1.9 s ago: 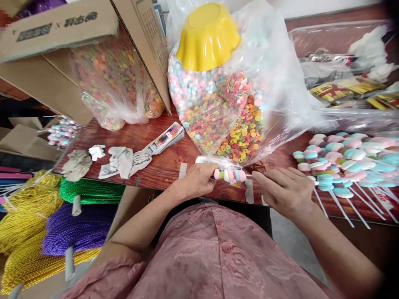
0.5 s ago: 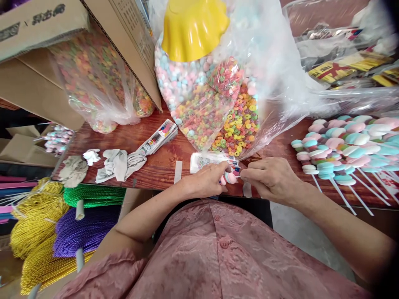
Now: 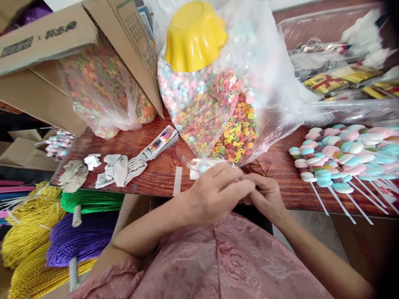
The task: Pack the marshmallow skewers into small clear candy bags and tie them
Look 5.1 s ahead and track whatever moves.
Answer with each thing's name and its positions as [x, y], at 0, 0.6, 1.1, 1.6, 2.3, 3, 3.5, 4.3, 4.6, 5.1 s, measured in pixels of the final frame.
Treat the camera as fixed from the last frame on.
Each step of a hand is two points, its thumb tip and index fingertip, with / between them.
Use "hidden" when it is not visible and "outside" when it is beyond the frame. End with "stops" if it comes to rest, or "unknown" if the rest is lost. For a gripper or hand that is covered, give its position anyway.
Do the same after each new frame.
pastel marshmallow skewer: [209, 169] [207, 164] [196, 164] [197, 155] [193, 156] [193, 159] [192, 164] [202, 151] [206, 161] [205, 172]
small clear printed candy bag: [192, 164] [175, 143] [172, 145] [177, 136] [168, 143] [170, 142] [172, 145] [185, 141] [188, 155] [197, 171]
left hand: [236, 198]/[247, 193] [194, 141]/[199, 157] [189, 147]/[197, 159] [202, 156]/[206, 156] [175, 136]/[186, 148] [180, 139]/[190, 149] [178, 142]/[193, 154] [207, 163]/[213, 157] [191, 177]/[190, 155] [205, 186]/[207, 181]
right hand: [241, 182]/[236, 185] [229, 177]/[226, 176] [211, 176]/[211, 181] [213, 168]/[212, 172] [217, 171]/[212, 169] [215, 176]/[209, 172] [208, 183]/[202, 179] [219, 167]/[214, 166] [232, 171]/[224, 167] [228, 178]/[220, 177]

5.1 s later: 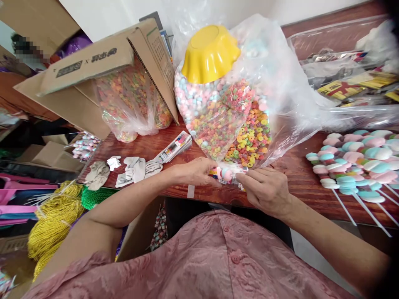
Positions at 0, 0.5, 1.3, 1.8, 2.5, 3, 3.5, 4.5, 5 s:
pastel marshmallow skewer: [221, 174] [215, 180] [215, 176] [217, 179] [218, 182] [217, 187] [220, 187] [220, 177] [220, 182]
small clear printed candy bag: [213, 173] [209, 178] [209, 173] [209, 173] [210, 175] [211, 183] [211, 181] [212, 177] [212, 183]
left hand: [222, 188]/[223, 183] [217, 188]/[208, 186] [211, 172]/[209, 172] [210, 179]/[210, 177] [218, 191]/[216, 184] [218, 200]/[215, 191] [225, 196]/[219, 191] [212, 182]/[213, 177] [218, 191]/[217, 187]
right hand: [246, 180]/[237, 180] [237, 190]/[228, 189] [243, 186]/[228, 182] [239, 196]/[228, 189] [239, 204]/[229, 194] [239, 205]/[229, 200] [234, 195]/[227, 189] [244, 186]/[233, 181] [234, 185]/[230, 185]

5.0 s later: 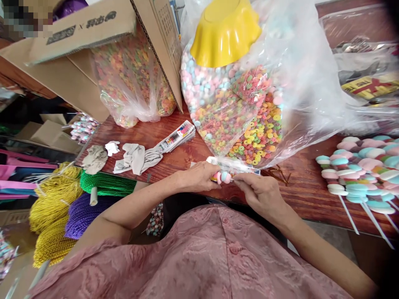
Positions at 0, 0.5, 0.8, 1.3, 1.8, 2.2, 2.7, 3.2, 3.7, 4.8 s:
pastel marshmallow skewer: [221, 177] [222, 180] [220, 180] [222, 180] [224, 177] [222, 171] [210, 158] [210, 161] [207, 161] [204, 166]
small clear printed candy bag: [213, 178] [214, 179] [215, 181] [206, 174] [197, 168] [189, 163] [201, 151] [203, 154] [201, 154] [193, 164]
right hand: [237, 182]/[233, 182] [234, 183]/[230, 172] [225, 183]/[228, 178] [223, 180]/[227, 182] [257, 184]/[248, 188] [244, 182]/[238, 182] [235, 180]/[231, 177] [230, 182]/[225, 181] [225, 183]/[221, 181] [231, 178]/[219, 171]

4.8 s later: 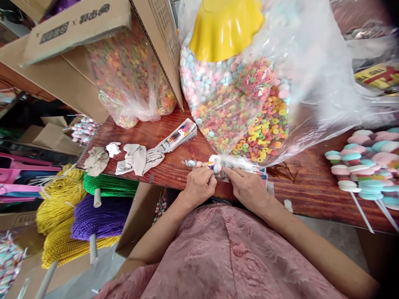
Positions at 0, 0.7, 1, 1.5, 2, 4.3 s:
pastel marshmallow skewer: [207, 165] [217, 165] [216, 171] [214, 165] [215, 172] [214, 174]
small clear printed candy bag: [196, 164] [209, 166] [178, 162] [203, 166] [203, 173] [208, 176]
left hand: [212, 177]/[212, 185] [208, 170]/[210, 164] [211, 176]/[206, 171] [208, 179]/[210, 163] [208, 192]/[199, 184] [217, 181]/[209, 182]
right hand: [236, 177]/[223, 169] [247, 172]/[233, 166] [243, 175]/[227, 171] [243, 168]/[225, 164] [243, 169]/[232, 167] unknown

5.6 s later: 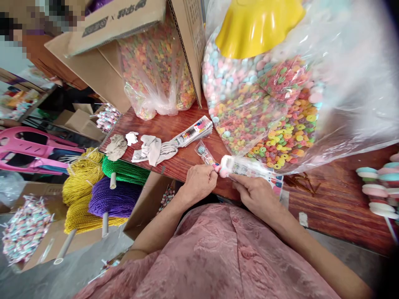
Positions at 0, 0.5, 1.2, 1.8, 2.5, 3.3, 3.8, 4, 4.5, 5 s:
pastel marshmallow skewer: [220, 169] [216, 170] [212, 166] [212, 164] [221, 174] [220, 170] [223, 172] [221, 173] [224, 170] [228, 168]
small clear printed candy bag: [206, 156] [203, 161] [202, 155] [205, 156] [213, 173] [213, 169] [217, 173] [192, 164] [217, 170] [221, 169]
left hand: [212, 172]/[212, 180] [217, 181]/[216, 183] [213, 174]/[212, 181] [219, 180]/[217, 190] [213, 175]/[211, 174] [216, 172]/[210, 170] [218, 175]/[215, 169] [218, 175]/[216, 173] [213, 171]/[213, 170] [211, 164]/[213, 165]
right hand: [235, 182]/[227, 180] [233, 183]/[225, 182] [233, 183]/[229, 186] [228, 182]/[222, 185] [243, 189]/[230, 184] [243, 179]/[235, 176] [240, 172]/[246, 178] [231, 174]/[239, 180] [243, 168]/[251, 175] [247, 167]/[260, 175]

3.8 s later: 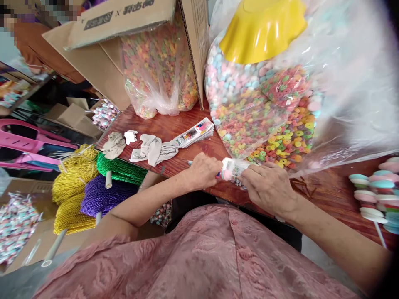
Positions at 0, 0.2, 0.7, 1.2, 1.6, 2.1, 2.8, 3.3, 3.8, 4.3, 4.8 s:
pastel marshmallow skewer: [224, 174] [222, 176] [225, 172] [229, 171] [229, 174] [227, 176] [228, 171] [232, 170] [231, 166] [232, 174] [238, 166]
small clear printed candy bag: [218, 175] [193, 166] [218, 172] [222, 172] [223, 175] [220, 175] [222, 171] [219, 172] [220, 168] [221, 174] [207, 161]
left hand: [218, 177]/[216, 171] [219, 177]/[216, 175] [214, 173]/[213, 172] [212, 166]/[214, 167] [225, 178]/[223, 175] [228, 183]/[220, 182] [223, 176]/[223, 168] [222, 189]/[217, 182] [220, 175]/[221, 171] [222, 186]/[225, 182] [220, 172]/[227, 149]
right hand: [242, 175]/[247, 181] [233, 177]/[240, 183] [246, 171]/[253, 178] [248, 171]/[260, 179] [245, 174]/[252, 181] [247, 186]/[252, 194] [243, 175]/[240, 177] [256, 171]/[253, 173] [251, 168]/[249, 170] [259, 174]/[247, 177] [259, 173]/[255, 173]

